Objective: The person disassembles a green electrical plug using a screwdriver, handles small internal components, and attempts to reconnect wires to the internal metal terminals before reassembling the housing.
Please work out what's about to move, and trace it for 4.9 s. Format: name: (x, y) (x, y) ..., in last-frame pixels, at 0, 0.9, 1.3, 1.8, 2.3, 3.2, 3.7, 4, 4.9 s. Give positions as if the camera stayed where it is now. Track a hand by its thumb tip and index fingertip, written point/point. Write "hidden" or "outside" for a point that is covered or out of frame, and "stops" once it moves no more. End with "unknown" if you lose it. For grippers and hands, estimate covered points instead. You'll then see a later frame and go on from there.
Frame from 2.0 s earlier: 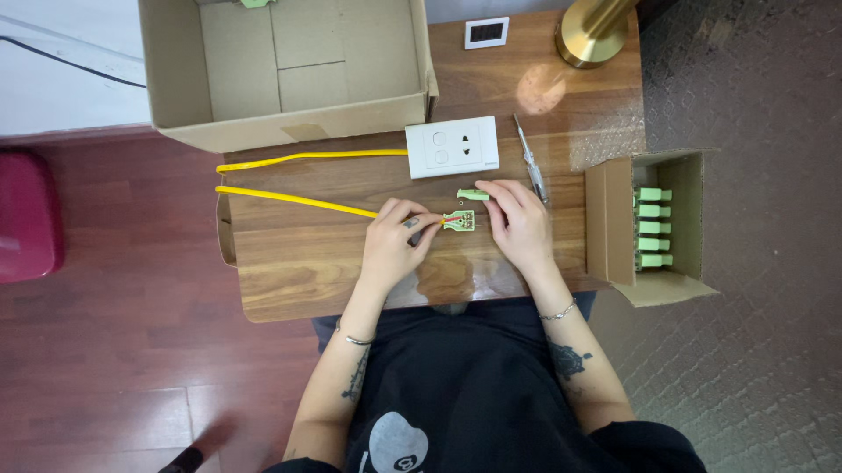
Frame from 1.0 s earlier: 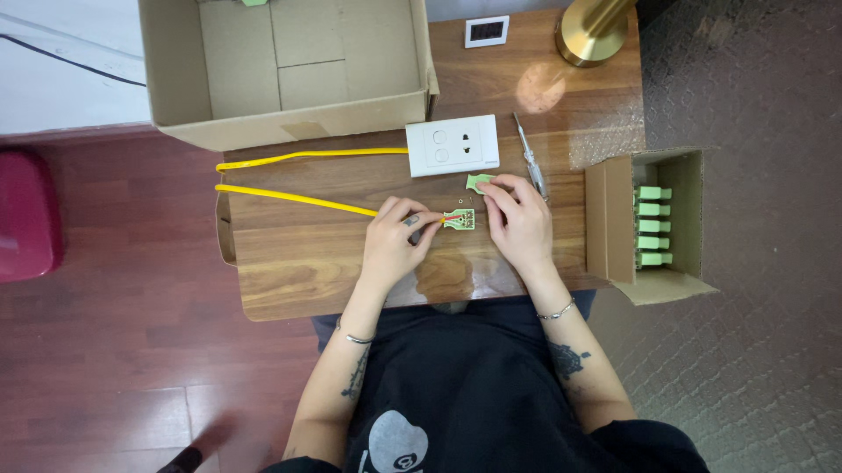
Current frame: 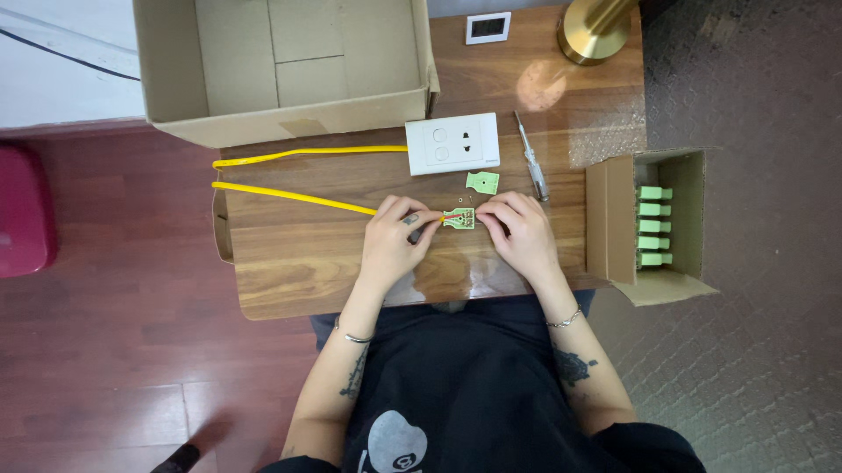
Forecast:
metal plug pin: (474, 213) (480, 197) stops
metal plug pin: (471, 222) (471, 222) (473, 223) (472, 221) (482, 206) hidden hidden hidden hidden
left hand: (435, 222)/(440, 219) (435, 222)/(439, 219) (435, 222)/(439, 219) (435, 222)/(439, 219) (435, 222)/(439, 219) (416, 225)/(427, 223) (412, 198)/(421, 198) (439, 189)/(449, 187) (432, 199)/(438, 193)
right hand: (481, 214)/(479, 214) (490, 205)/(491, 205) (478, 227)/(481, 221) (479, 226)/(482, 225) (490, 212)/(494, 210) (468, 227)/(472, 209) stops

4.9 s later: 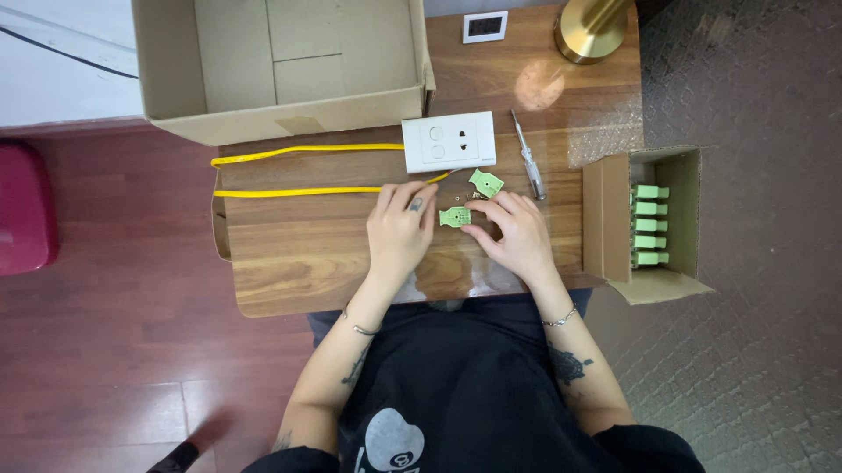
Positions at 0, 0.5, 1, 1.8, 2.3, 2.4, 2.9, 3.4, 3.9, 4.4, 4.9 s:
metal plug pin: (476, 196) (476, 196) (476, 196) (476, 196) (478, 196) (478, 196) (478, 198) (468, 212) stops
left hand: (429, 197)/(434, 191) (453, 228)/(452, 205) stops
right hand: (465, 225)/(468, 207) (484, 213)/(483, 210) (485, 213)/(485, 213) (471, 219)/(470, 215) (489, 203)/(488, 201) (490, 202)/(489, 198) (491, 203)/(490, 204) (476, 210)/(477, 211) (492, 196)/(489, 186) (488, 199)/(486, 186) (491, 195)/(490, 178)

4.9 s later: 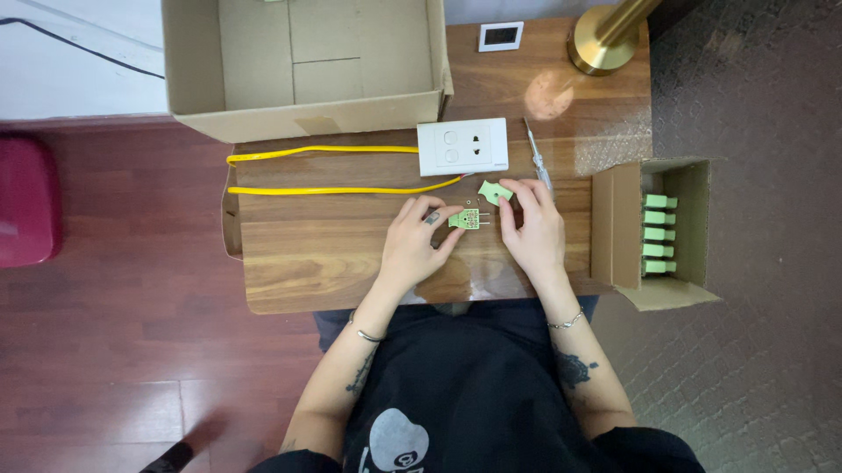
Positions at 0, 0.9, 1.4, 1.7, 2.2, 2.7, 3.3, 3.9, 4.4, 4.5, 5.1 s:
green plug cover half: (496, 193) (479, 208) (466, 218) (466, 219) (466, 224) (468, 219) (467, 220) (466, 219) (466, 219) (467, 219) (473, 219)
small metal nut: (468, 202) (468, 202) (468, 202) (468, 202) (468, 202) (468, 202) (470, 202) (444, 209) (451, 211) (452, 211) hidden
left hand: (461, 230)/(461, 210) (458, 230)/(459, 201) (457, 231)/(459, 203) (458, 233)/(460, 203) (460, 227)/(455, 219) (458, 228)/(460, 219) (442, 218)/(462, 211) (438, 219)/(441, 211) (440, 216)/(441, 212) (446, 219)/(448, 212) (465, 225)/(466, 219)
right hand: (503, 200)/(502, 183) (481, 222)/(484, 197) (473, 229)/(472, 207) (472, 227)/(471, 208) (470, 231)/(470, 216) (479, 228)/(478, 218) (474, 229)/(477, 211) stops

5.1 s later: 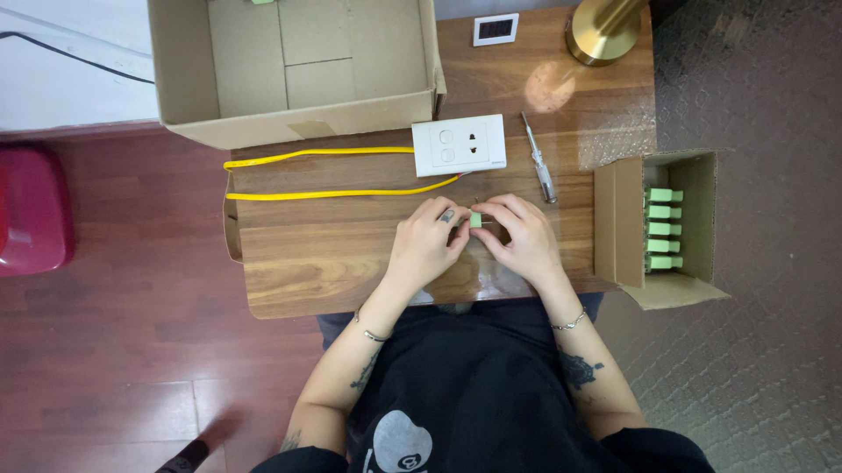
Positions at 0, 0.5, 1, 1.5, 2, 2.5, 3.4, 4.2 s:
green plug cover half: (472, 219) (470, 219) (470, 219) (466, 217) (462, 203) stops
green plug base half: (474, 222) (472, 222) (470, 222) (468, 221) (462, 203) stops
small metal screw: hidden hidden hidden hidden (477, 198) (479, 196) (457, 207) (458, 205)
left hand: (463, 225)/(465, 220) (462, 233)/(465, 226) (451, 232)/(463, 222) (459, 231)/(461, 215) (461, 217)/(459, 205) stops
right hand: (474, 228)/(475, 210) (474, 227)/(474, 210) (474, 230)/(474, 208) (493, 209)/(486, 198) (478, 202)/(477, 195) (483, 197)/(480, 196) (461, 202)/(460, 202) (538, 181)/(554, 177)

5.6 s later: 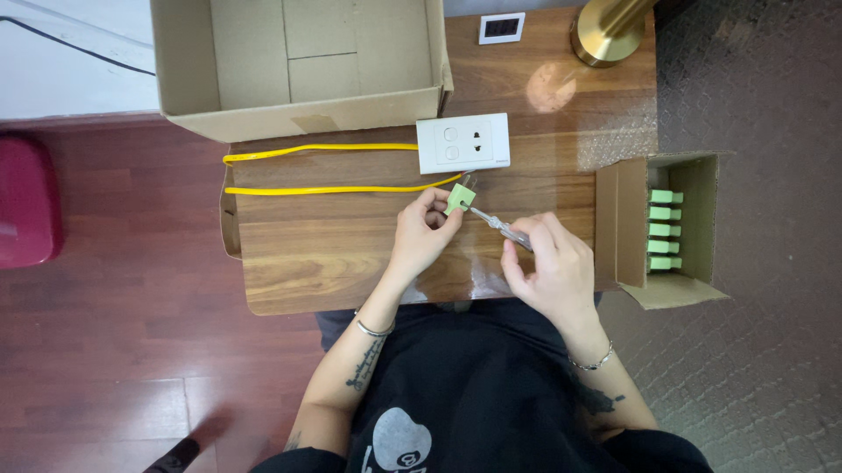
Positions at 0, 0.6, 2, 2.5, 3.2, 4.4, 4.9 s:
right hand: (509, 240)/(512, 232) (506, 234)/(509, 221) (498, 233)/(508, 219) (499, 231)/(505, 224) (500, 234)/(507, 226) (495, 232)/(508, 229) (490, 226)/(516, 236)

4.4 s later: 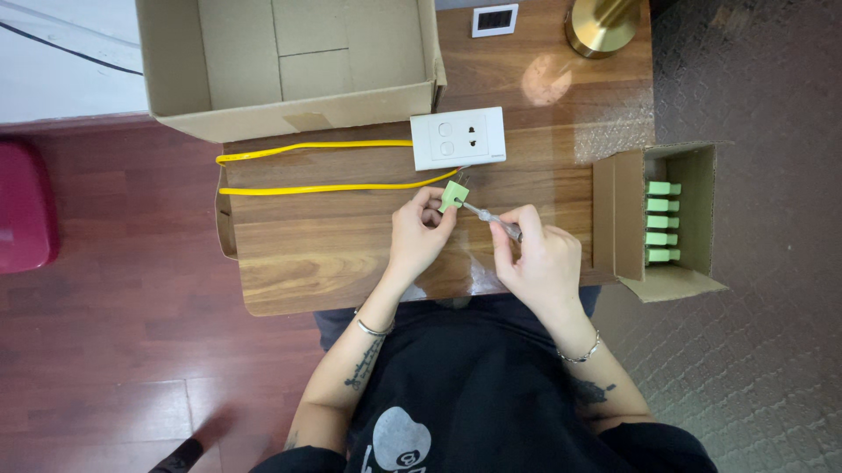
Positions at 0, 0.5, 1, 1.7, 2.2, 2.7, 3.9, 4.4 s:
green plug cover half: (454, 196) (454, 197) (459, 193) (549, 206) hidden hidden (666, 169) (666, 169)
green plug base half: (454, 196) (454, 197) (459, 193) (549, 208) hidden hidden (665, 171) (665, 171)
clear-handled tester screwdriver: (492, 218) (492, 220) (526, 212) (543, 166) (543, 173) (546, 170) (537, 169) (536, 169)
left hand: (451, 210)/(450, 198) (452, 211)/(450, 198) (457, 207)/(454, 195) (549, 218)/(546, 199) (706, 172)/(701, 185) (676, 180)/(681, 188) outside (247, 1)/outside
right hand: (492, 228)/(505, 224) (487, 222)/(513, 232) (535, 210)/(541, 214) (543, 186)/(557, 187) (539, 191)/(555, 191) (543, 190)/(559, 188) (539, 187)/(550, 183) (538, 188)/(549, 185)

